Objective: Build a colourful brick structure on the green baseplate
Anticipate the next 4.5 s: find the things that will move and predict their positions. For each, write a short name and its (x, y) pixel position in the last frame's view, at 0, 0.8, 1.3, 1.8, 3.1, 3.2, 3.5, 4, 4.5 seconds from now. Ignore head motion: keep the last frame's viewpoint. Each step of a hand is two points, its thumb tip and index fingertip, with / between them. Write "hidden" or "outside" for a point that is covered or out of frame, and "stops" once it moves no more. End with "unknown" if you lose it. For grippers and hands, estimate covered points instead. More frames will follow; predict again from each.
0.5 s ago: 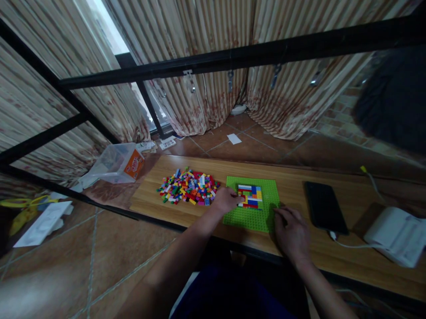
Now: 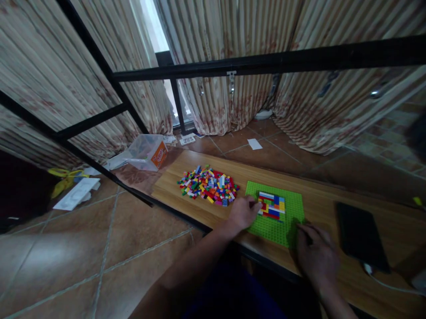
left hand: (259, 206)/(258, 209) (226, 206)/(226, 203) (222, 206)/(226, 204) (217, 187)/(211, 176) (204, 189)/(205, 183) (204, 187)/(207, 184) (205, 187)/(206, 187) (205, 185)/(207, 185) (204, 198)/(207, 196)

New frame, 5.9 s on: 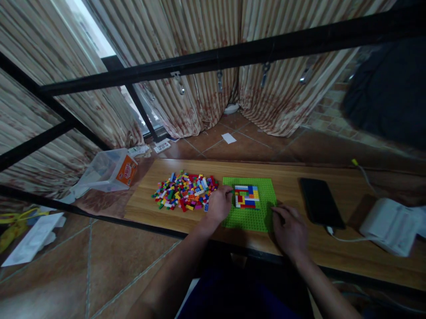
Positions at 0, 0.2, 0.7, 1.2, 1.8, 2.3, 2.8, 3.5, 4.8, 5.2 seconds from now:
left hand: (230, 194)/(235, 191) (231, 194)/(235, 192) (234, 192)/(239, 193) (233, 193)/(239, 195) (235, 191)/(236, 192) (232, 191)/(235, 192) (193, 213)/(196, 212) (204, 205)/(207, 202) (225, 198)/(227, 196) (229, 194)/(232, 198)

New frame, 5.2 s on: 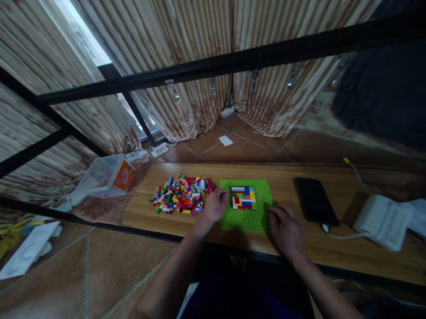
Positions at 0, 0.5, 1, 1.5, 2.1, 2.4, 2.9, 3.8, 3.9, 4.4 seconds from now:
small dark green brick: (225, 194) (231, 192) (233, 193) (234, 192) (233, 192) (233, 192) hidden hidden hidden hidden
left hand: (226, 196)/(229, 200) (231, 192)/(232, 198) (232, 193)/(233, 198) (233, 192)/(234, 196) (234, 194)/(233, 198) (234, 194)/(233, 198) (230, 195)/(231, 191) (240, 214)/(231, 191) stops
right hand: (271, 214)/(268, 210) (271, 213)/(268, 209) (272, 213)/(267, 210) (272, 213)/(267, 210) (272, 213)/(267, 210) (272, 213)/(268, 210) (271, 214)/(268, 210) (252, 195)/(252, 190) (240, 189)/(243, 182) (233, 191)/(236, 181)

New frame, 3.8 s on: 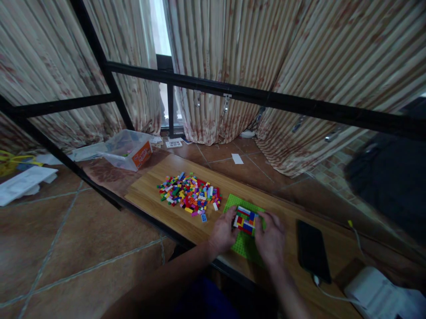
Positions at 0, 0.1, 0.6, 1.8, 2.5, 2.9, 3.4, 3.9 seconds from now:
green baseplate with brick structure: (247, 228) (247, 228) (247, 228) (247, 228) (252, 231) (254, 236) (254, 244) (243, 236)
left hand: (238, 231)/(237, 207) (236, 231)/(236, 206) (236, 232)/(236, 206) (236, 234)/(239, 209) (230, 228)/(235, 210) (226, 224)/(234, 217) (221, 213)/(227, 209) (224, 218)/(228, 212)
right hand: (257, 218)/(257, 214) (247, 208)/(250, 203) (238, 207)/(242, 199) (239, 250)/(239, 235) (239, 221)/(244, 209) (243, 226)/(252, 215) (242, 232)/(263, 222) (257, 219)/(264, 216)

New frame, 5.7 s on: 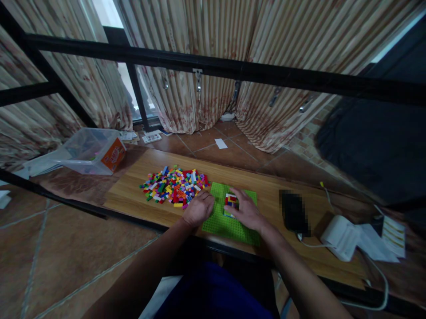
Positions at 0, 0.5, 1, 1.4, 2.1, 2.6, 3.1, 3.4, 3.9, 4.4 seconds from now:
small blue brick: hidden hidden hidden hidden hidden hidden (189, 183) (204, 197) (211, 211) (211, 215)
left hand: (214, 203)/(215, 205) (210, 198)/(213, 198) (211, 200)/(215, 199) (211, 201)/(215, 200) (194, 196)/(198, 191) (189, 189)/(192, 187) (191, 183)/(190, 184) (207, 198)/(205, 195) (213, 215)/(213, 212) (206, 212)/(209, 213)
right hand: (226, 207)/(228, 190) (234, 211)/(241, 196) (240, 219)/(250, 202) (234, 218)/(247, 204) (254, 221)/(258, 213) (253, 224)/(253, 218) (254, 223)/(253, 219) (230, 220)/(230, 212) (216, 214)/(212, 212) (213, 215)/(211, 213)

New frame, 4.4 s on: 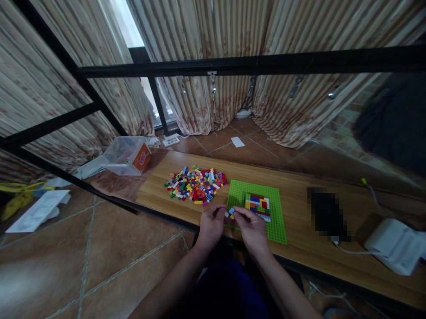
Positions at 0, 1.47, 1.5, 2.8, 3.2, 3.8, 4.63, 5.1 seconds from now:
small blue brick: (231, 211) (208, 196) (208, 196) (205, 193) hidden hidden hidden hidden
small orange brick: hidden hidden hidden hidden hidden hidden (221, 212) (235, 222)
left hand: (226, 208)/(229, 209) (205, 200)/(204, 195) (205, 201)/(205, 195) (195, 205)/(195, 194) (195, 204)/(196, 194) (196, 202)/(197, 193) (224, 211)/(226, 212) (239, 225)/(236, 218)
right hand: (233, 211)/(231, 209) (213, 200)/(208, 194) (213, 200)/(208, 193) (206, 192)/(203, 189) (199, 192)/(198, 187) (198, 188)/(199, 185) (224, 215)/(220, 215) (239, 229)/(236, 225)

